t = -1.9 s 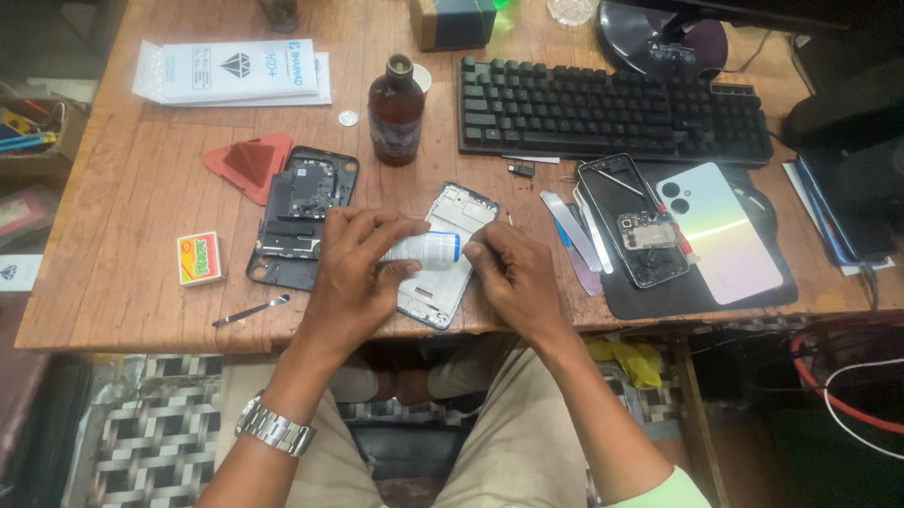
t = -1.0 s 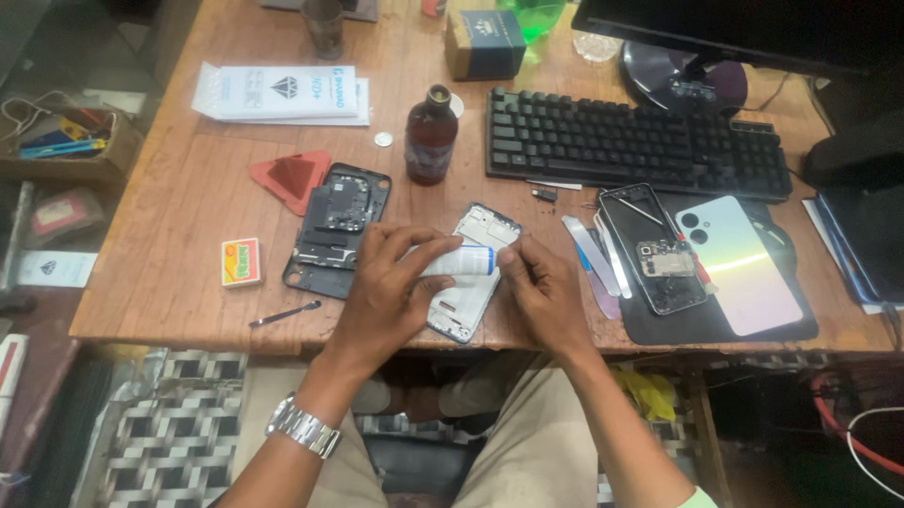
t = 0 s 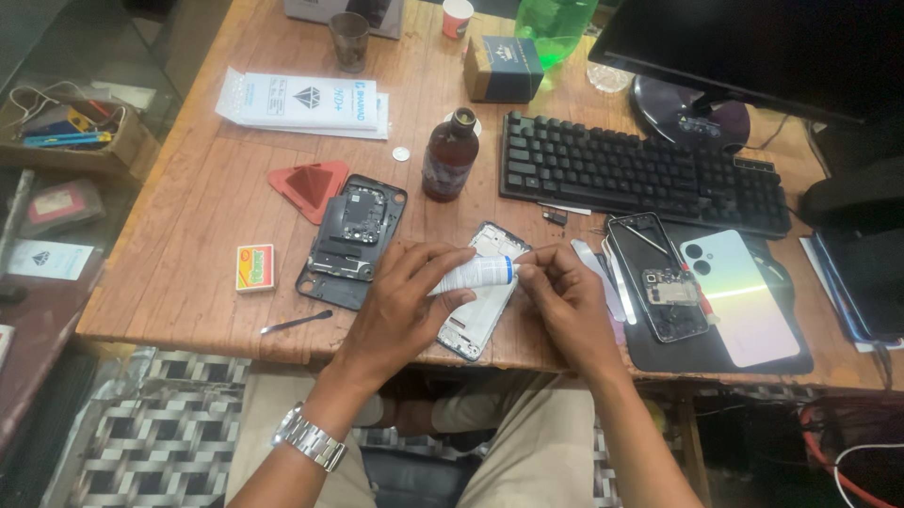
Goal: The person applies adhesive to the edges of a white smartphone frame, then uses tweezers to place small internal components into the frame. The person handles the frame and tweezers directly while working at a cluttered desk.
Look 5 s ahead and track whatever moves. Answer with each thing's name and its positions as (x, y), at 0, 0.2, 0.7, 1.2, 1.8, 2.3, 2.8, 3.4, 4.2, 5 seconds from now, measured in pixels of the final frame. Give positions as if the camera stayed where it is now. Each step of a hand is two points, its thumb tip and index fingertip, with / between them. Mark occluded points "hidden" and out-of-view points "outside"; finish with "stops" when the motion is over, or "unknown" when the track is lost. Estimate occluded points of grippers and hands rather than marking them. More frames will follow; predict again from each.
blue and white T-7000 glue tube: (477, 274) (477, 271) (473, 261) (488, 249) (471, 200) (471, 192) stops
left hand: (471, 299)/(470, 252) (470, 297)/(469, 249) (467, 282)/(463, 241) (464, 252)/(478, 265) (412, 325)/(409, 314) (348, 296)/(345, 277) (396, 278)/(386, 268) (393, 270)/(388, 277) (383, 290)/(383, 275) (404, 300)/(404, 283)
right hand: (521, 267)/(516, 269) (520, 267)/(522, 268) (521, 245)/(510, 266) (502, 258)/(497, 251) (476, 193)/(494, 189) (492, 196)/(505, 195) (459, 266)/(461, 250) (494, 284)/(497, 274) (425, 304)/(424, 290) (462, 292)/(457, 286)

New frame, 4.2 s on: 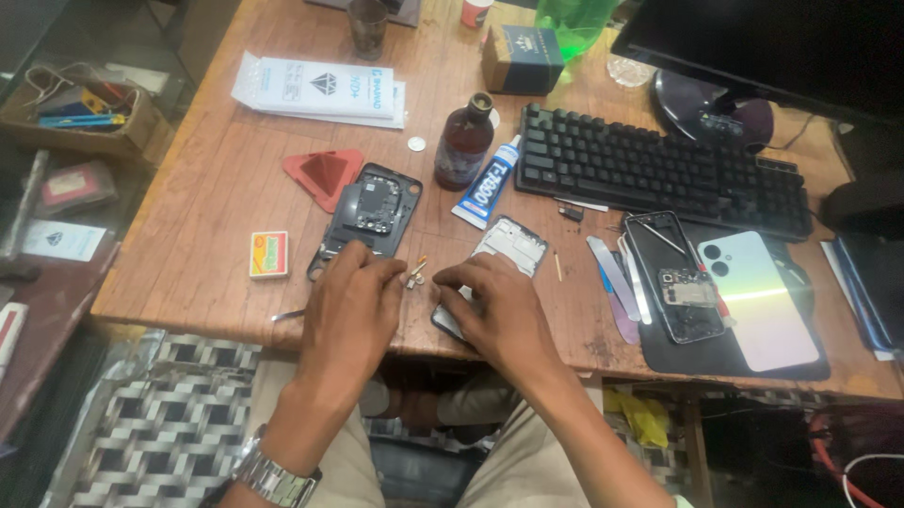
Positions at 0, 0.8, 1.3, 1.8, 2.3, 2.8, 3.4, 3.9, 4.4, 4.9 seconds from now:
small round metal phone component: (418, 281) (421, 264) (505, 311) (499, 331) (504, 328) (509, 335) (523, 339) (518, 336) stops
left hand: (399, 279)/(399, 264) (420, 290)/(420, 272) (492, 305)/(504, 316) (495, 320)/(502, 330) (495, 319)/(505, 330) (489, 324)/(491, 318) (478, 342)/(471, 314) (485, 341)/(472, 315) stops
right hand: (441, 294)/(440, 280) (478, 284)/(473, 278) (523, 314)/(515, 304) (512, 338)/(509, 323) (515, 343)/(514, 320) (518, 344)/(519, 329) (535, 349)/(530, 336) (529, 346)/(525, 332) (530, 342)/(525, 332) (542, 351)/(524, 330)

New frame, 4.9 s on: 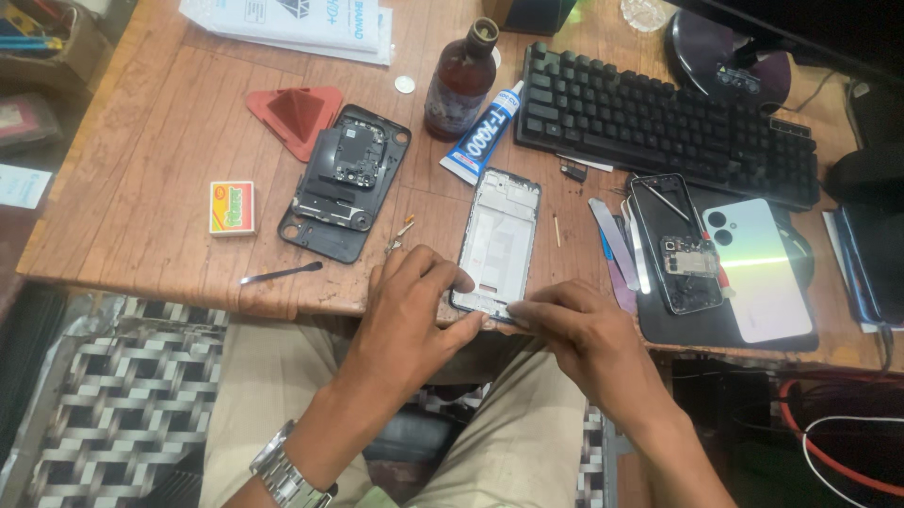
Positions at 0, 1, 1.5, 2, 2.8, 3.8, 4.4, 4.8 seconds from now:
tiny metal phone component: (395, 243) (395, 243) (395, 243) (395, 243) (395, 243) (396, 251) (440, 247) (519, 248)
left hand: (478, 321)/(462, 292) (477, 321)/(462, 292) (475, 320)/(460, 291) (475, 323)/(459, 292) (470, 326)/(466, 294) (344, 261)/(348, 225) (423, 250)/(424, 232) (514, 243)/(521, 243)
right hand: (536, 329)/(517, 307) (525, 340)/(517, 309) (529, 341)/(514, 312) (528, 341)/(515, 316) (547, 328)/(545, 302) (400, 265)/(408, 245) (446, 257)/(451, 238) (522, 256)/(522, 250)

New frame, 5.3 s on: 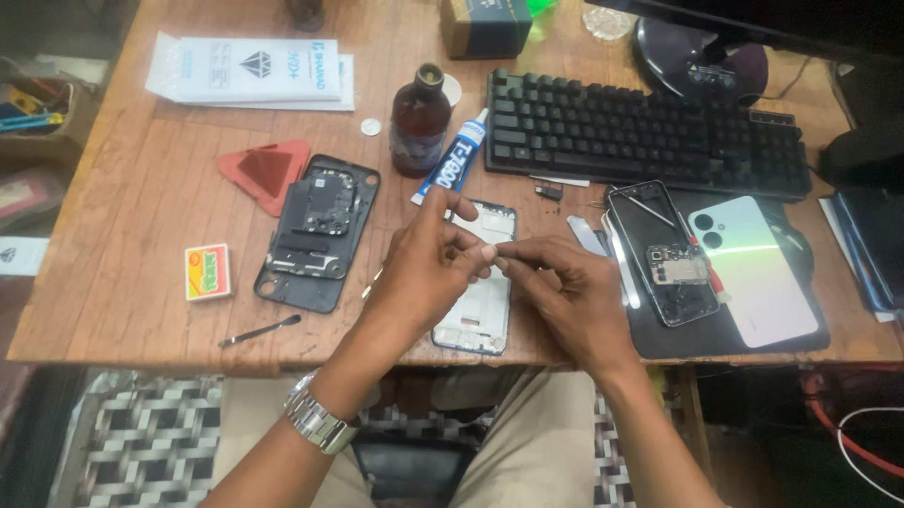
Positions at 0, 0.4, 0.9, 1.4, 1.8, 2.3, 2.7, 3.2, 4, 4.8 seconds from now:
tiny metal phone component: (494, 255) (508, 224) (492, 209) (491, 207) (492, 208) (490, 208) hidden hidden hidden hidden
left hand: (488, 250)/(470, 217) (489, 249)/(484, 230) (477, 280)/(475, 266) (477, 278)/(474, 268) (478, 277)/(474, 266) (480, 276)/(474, 264) (478, 277)/(474, 267) (478, 276)/(474, 265) (477, 280)/(473, 270) (363, 295)/(355, 270)
right hand: (509, 267)/(503, 249) (517, 232)/(514, 216) (500, 217)/(500, 202) (498, 216)/(497, 201) (500, 216)/(499, 198) (499, 229)/(495, 207) (505, 236)/(495, 213) (506, 236)/(491, 210) (506, 235)/(491, 216) (504, 269)/(499, 241)

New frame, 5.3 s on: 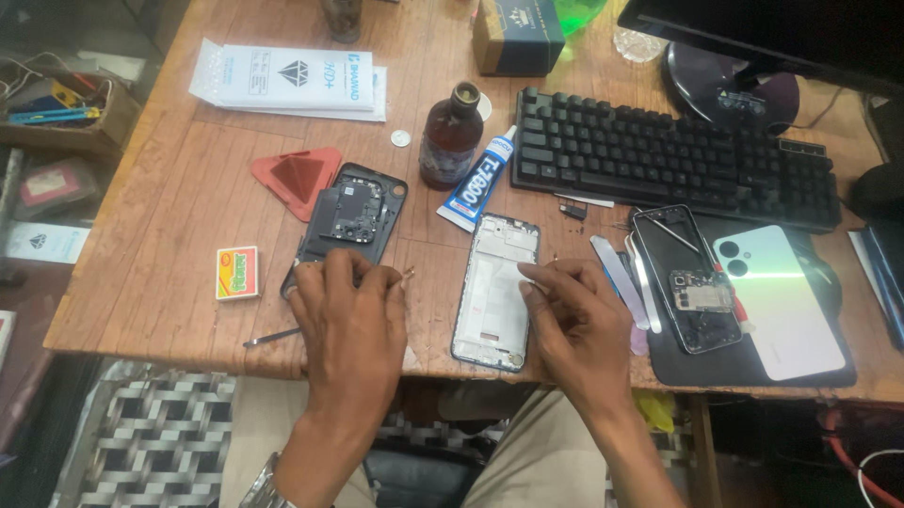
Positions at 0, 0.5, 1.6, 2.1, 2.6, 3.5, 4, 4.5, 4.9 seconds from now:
white smartphone frame: (496, 292) (496, 292) (477, 312) (462, 327) stops
thin gold-tipped flex cable: (407, 275) (452, 267) (465, 260) (465, 272) stops
left hand: (401, 293)/(393, 279) (444, 282)/(444, 277) (459, 272)/(456, 271) (456, 283)/(455, 284) (459, 282)/(459, 283) (453, 282)/(451, 282) stops
right hand: (527, 291)/(524, 266) (517, 300)/(515, 273) (462, 407)/(467, 373) (481, 351)/(488, 322) (503, 320)/(505, 294) (487, 313)/(473, 277) (487, 313)/(468, 273) (498, 314)/(472, 278) (498, 306)/(471, 277)

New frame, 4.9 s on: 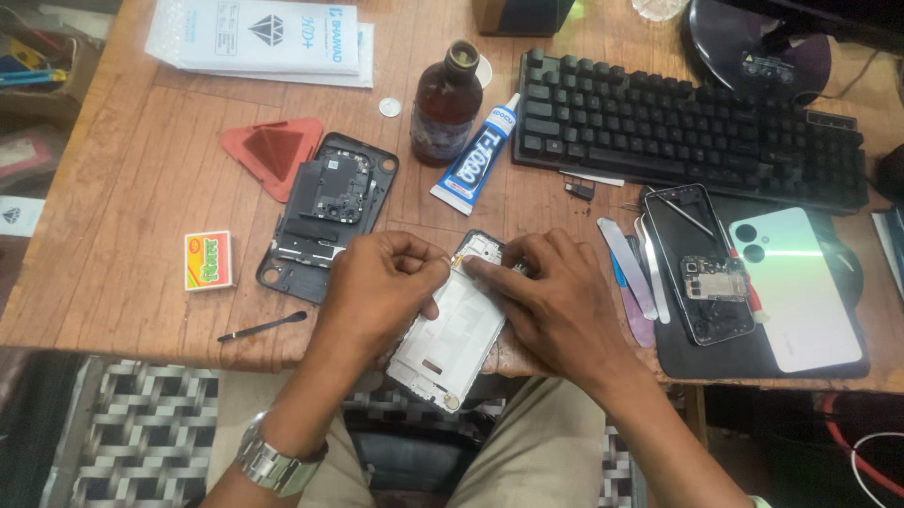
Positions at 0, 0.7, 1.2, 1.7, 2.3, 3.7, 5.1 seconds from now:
metal tweezers: (653, 274) (653, 274) (638, 245) (640, 239) (559, 275) (527, 259) (517, 267)
right hand: (496, 296)/(468, 265) (495, 297)/(461, 265) (636, 261)/(654, 249) (640, 242)/(647, 243) (543, 277)/(543, 262) (498, 265)/(513, 250) (486, 269)/(500, 253)

